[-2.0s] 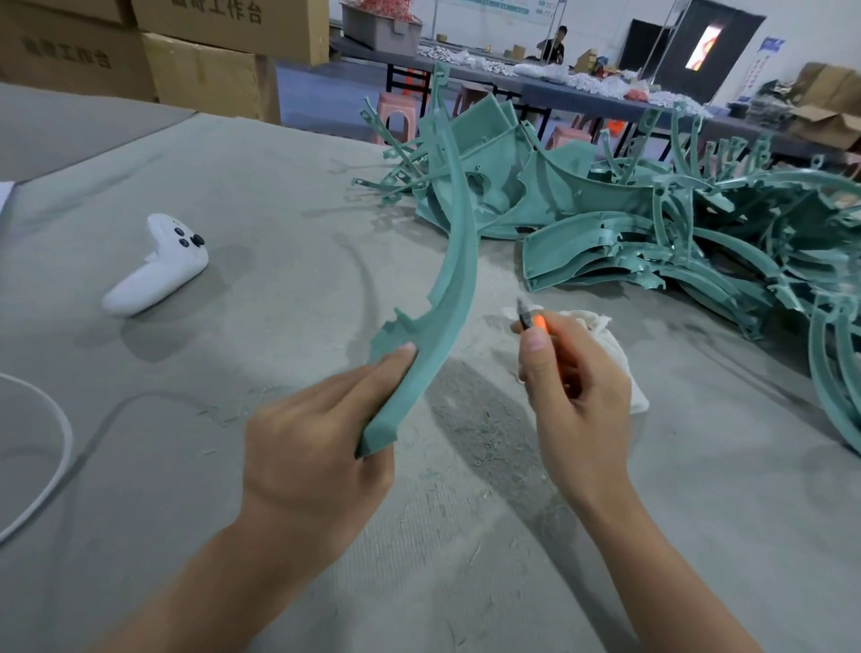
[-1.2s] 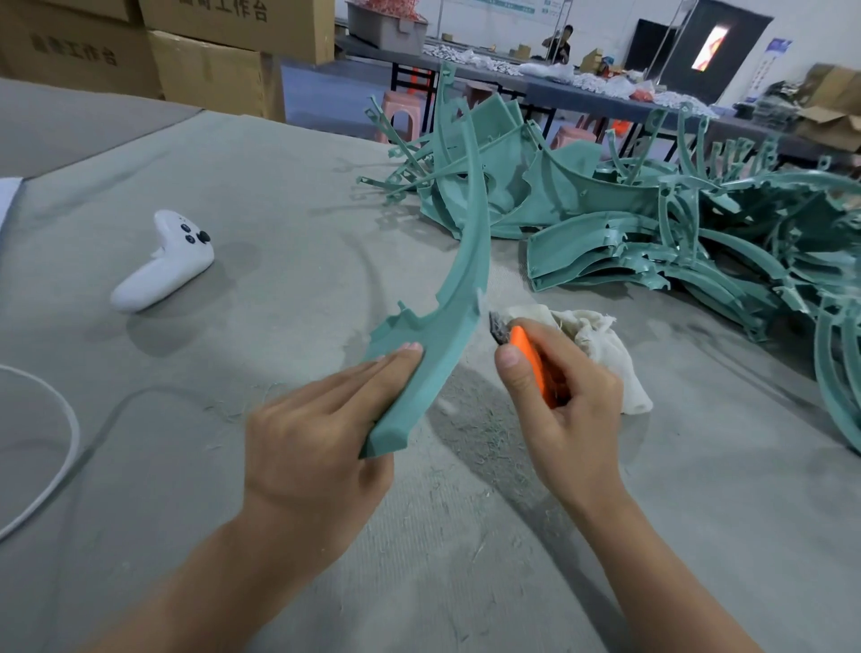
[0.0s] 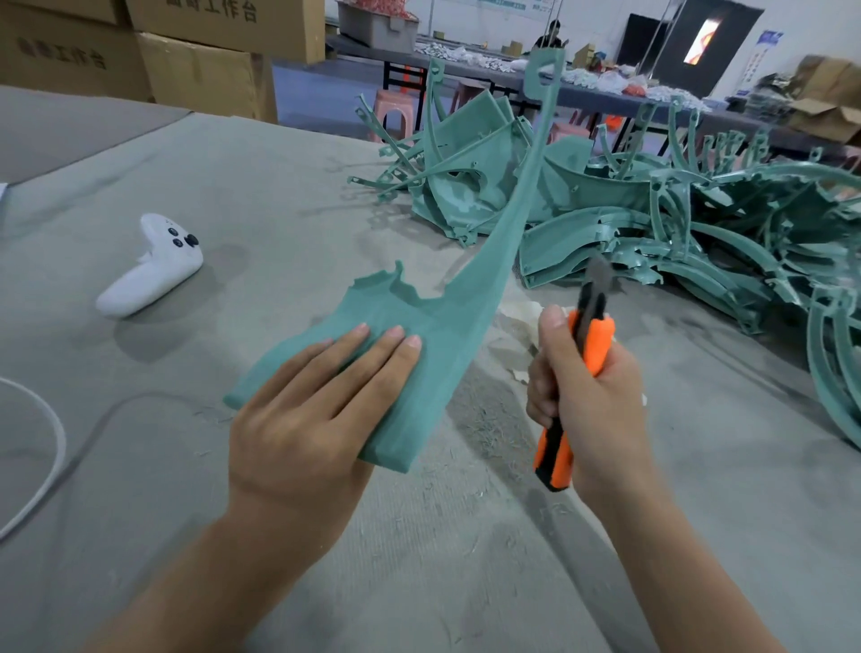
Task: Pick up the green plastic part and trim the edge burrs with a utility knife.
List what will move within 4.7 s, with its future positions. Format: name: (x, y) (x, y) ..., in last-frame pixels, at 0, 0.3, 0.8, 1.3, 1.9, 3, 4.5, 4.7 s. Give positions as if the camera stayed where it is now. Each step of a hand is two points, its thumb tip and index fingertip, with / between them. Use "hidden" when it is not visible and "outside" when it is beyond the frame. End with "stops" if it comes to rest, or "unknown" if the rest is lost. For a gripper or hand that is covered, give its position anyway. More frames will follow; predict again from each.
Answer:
curved green plastic part: (444, 323) (429, 319) (438, 329) (444, 328) (451, 337) (442, 335) (457, 342) (460, 346)
orange and black utility knife: (581, 370) (509, 376) (505, 376) (510, 373) (523, 370) (569, 348) (524, 360) (531, 352)
left hand: (360, 368)/(402, 334) (347, 383)/(398, 327) (401, 379)/(413, 347) (409, 382)/(421, 360) (403, 395)/(422, 350) (388, 390)/(407, 339) (401, 404)/(425, 353) (402, 410)/(424, 364)
right hand: (543, 304)/(555, 367) (480, 358)/(511, 406) (477, 351)/(503, 405) (487, 349)/(509, 403) (493, 342)/(525, 400) (548, 316)/(570, 382) (496, 333)/(524, 393) (503, 322)/(527, 387)

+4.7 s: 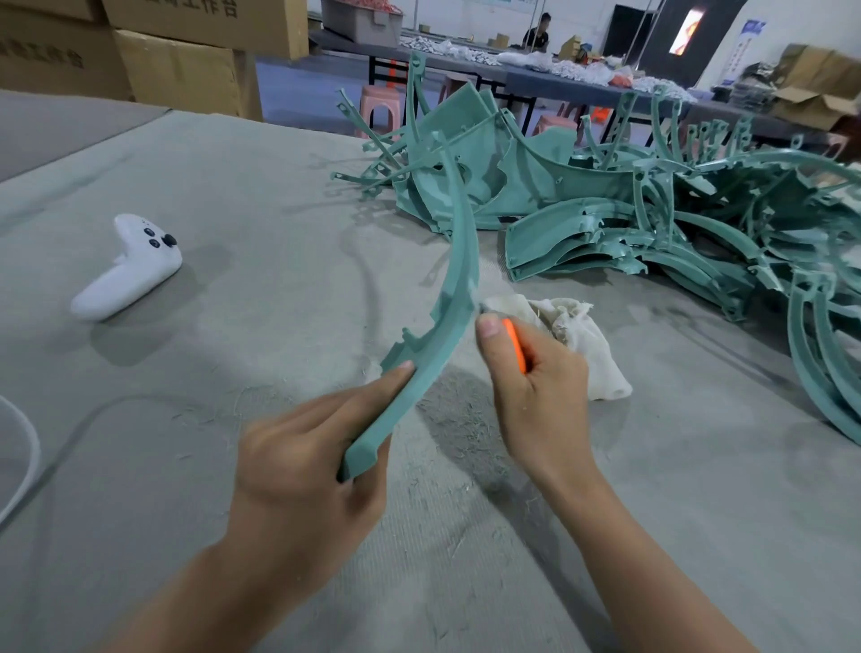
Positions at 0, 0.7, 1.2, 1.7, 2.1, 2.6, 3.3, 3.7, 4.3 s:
curved green plastic part: (440, 341) (443, 339) (438, 340) (441, 337) (447, 337) (441, 342) (441, 346) (437, 347) (454, 355)
orange and black utility knife: (513, 345) (511, 347) (509, 356) (512, 351) (520, 351) (520, 355) (519, 354) (513, 358) (534, 345)
left hand: (384, 406)/(403, 360) (399, 401)/(408, 359) (406, 398)/(355, 455) (413, 388)/(412, 418) (399, 396)/(410, 363) (392, 395)/(404, 359) (391, 402)/(403, 365) (386, 401)/(398, 361) (396, 414)/(415, 375)
right hand: (483, 315)/(511, 380) (484, 315)/(507, 380) (477, 329)/(516, 389) (478, 324)/(522, 384) (484, 329)/(521, 386) (484, 334)/(523, 389) (484, 333)/(528, 388) (476, 343)/(519, 395) (501, 321)/(536, 380)

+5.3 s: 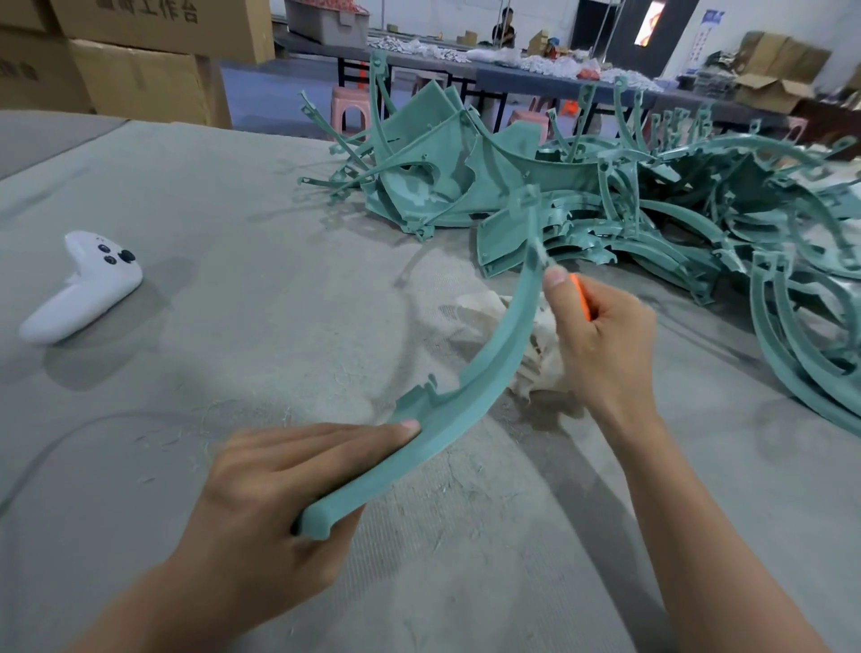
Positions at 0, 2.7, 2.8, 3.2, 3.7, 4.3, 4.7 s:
curved green plastic part: (460, 403) (465, 395) (461, 402) (374, 405) (345, 409) (350, 430) (364, 451)
orange and black utility knife: (579, 296) (562, 351) (558, 353) (492, 380) (426, 405) (438, 394) (452, 379)
right hand: (549, 266)/(567, 338) (495, 332)/(526, 353) (487, 337)/(520, 358) (429, 348)/(421, 378) (377, 395)/(449, 429) (387, 385)/(458, 419) (406, 367)/(472, 409)

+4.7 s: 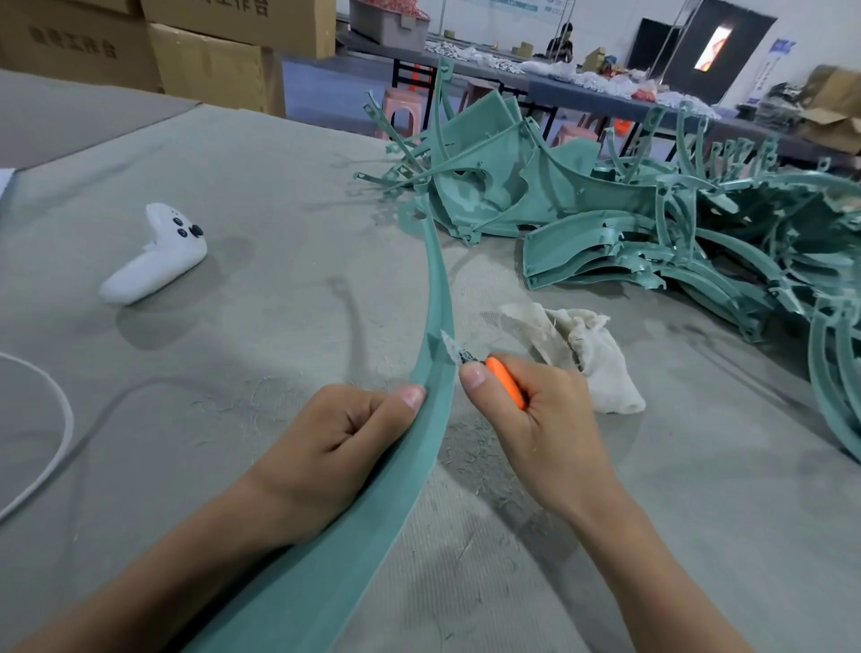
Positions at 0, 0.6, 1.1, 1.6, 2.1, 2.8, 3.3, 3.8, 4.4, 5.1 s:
curved green plastic part: (417, 438) (444, 479) (426, 450) (432, 474) (431, 466) (464, 527) (503, 565) (366, 381) (413, 344) (432, 287)
orange and black utility knife: (503, 381) (536, 360) (528, 377) (537, 368) (536, 373) (563, 354) (606, 319) (528, 387) (534, 407) (501, 381)
left hand: (422, 394)/(374, 468) (449, 430)/(395, 516) (434, 401)/(377, 486) (445, 430)/(390, 504) (444, 418)/(391, 502) (482, 466)/(397, 514) (517, 505)/(418, 538) (343, 322)/(305, 388) (439, 382)/(382, 291) (339, 362)/(369, 312)
right hand: (462, 363)/(518, 414) (499, 335)/(546, 400) (502, 349)/(537, 407) (506, 339)/(548, 401) (511, 348)/(542, 407) (533, 323)/(559, 387) (612, 285)/(594, 368) (520, 335)/(494, 404) (466, 380)/(490, 396) (466, 353)/(493, 412)

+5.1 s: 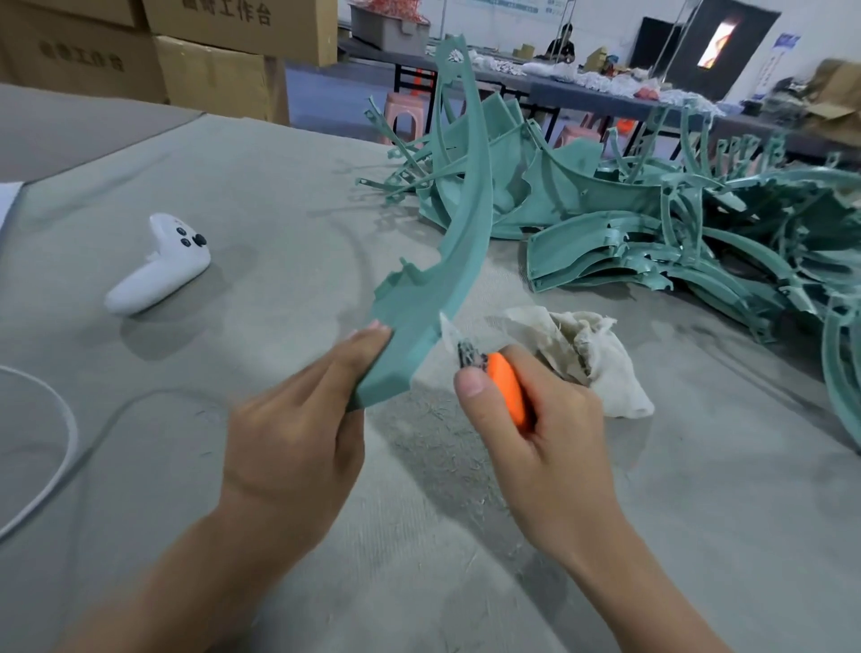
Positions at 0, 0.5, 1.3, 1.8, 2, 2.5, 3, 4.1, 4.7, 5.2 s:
curved green plastic part: (433, 294) (451, 310) (454, 322) (441, 316) (433, 315) (438, 322) (456, 326) (491, 331) (452, 313) (416, 310)
orange and black utility knife: (504, 389) (534, 366) (527, 366) (513, 371) (496, 386) (507, 384) (538, 364) (584, 371) (551, 378) (462, 393)
left hand: (340, 371)/(370, 320) (343, 386)/(378, 337) (372, 403)/(393, 358) (363, 393)/(385, 350) (362, 392)/(379, 349) (366, 398)/(384, 358) (374, 401)/(397, 361) (366, 398)/(421, 358) (357, 390)/(387, 338) (373, 391)/(383, 353)
right hand: (467, 361)/(497, 420) (499, 338)/(538, 404) (492, 337)/(526, 405) (472, 350)/(511, 403) (452, 366)/(495, 418) (470, 359)/(506, 412) (502, 338)/(532, 402) (527, 334)/(540, 364) (506, 328)/(503, 389) (425, 377)/(465, 425)

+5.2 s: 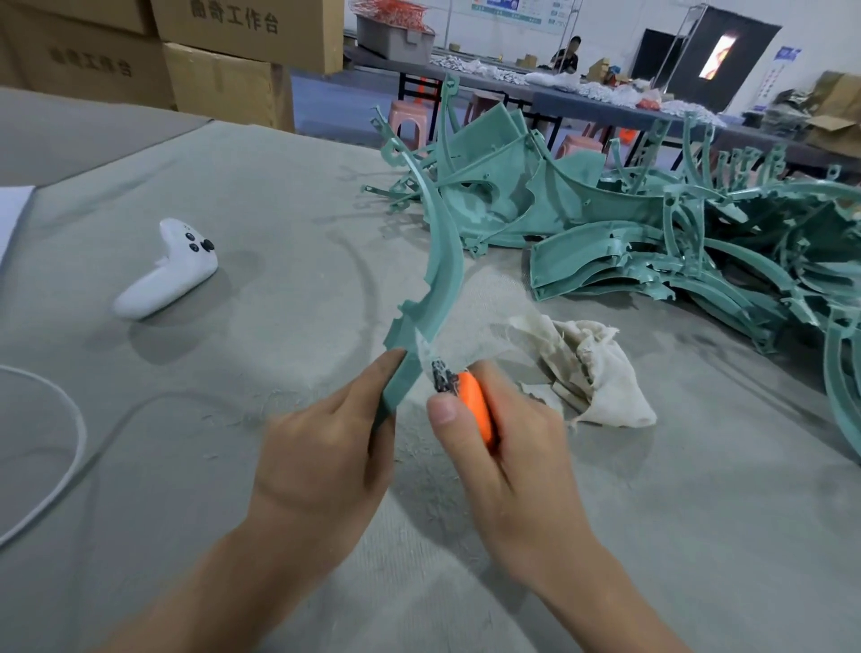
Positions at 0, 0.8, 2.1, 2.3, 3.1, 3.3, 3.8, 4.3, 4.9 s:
curved green plastic part: (424, 320) (424, 321) (450, 333) (451, 326) (460, 324) (477, 356) (474, 337) (433, 316) (432, 330)
orange and black utility knife: (471, 405) (490, 405) (564, 366) (547, 400) (562, 410) (554, 410) (541, 408) (535, 376) (533, 427)
left hand: (380, 400)/(390, 362) (372, 403)/(383, 361) (377, 408)/(399, 362) (361, 409)/(400, 361) (351, 380)/(400, 346) (395, 387)/(439, 366) (481, 439)/(469, 368) (415, 394)/(414, 360) (405, 394)/(403, 391)
right hand: (435, 389)/(472, 437) (442, 387)/(495, 441) (538, 333)/(542, 399) (513, 343)/(492, 408) (504, 366)/(504, 355) (499, 361)/(511, 369) (489, 361)/(518, 393) (509, 352)/(515, 387) (503, 350)/(481, 397)

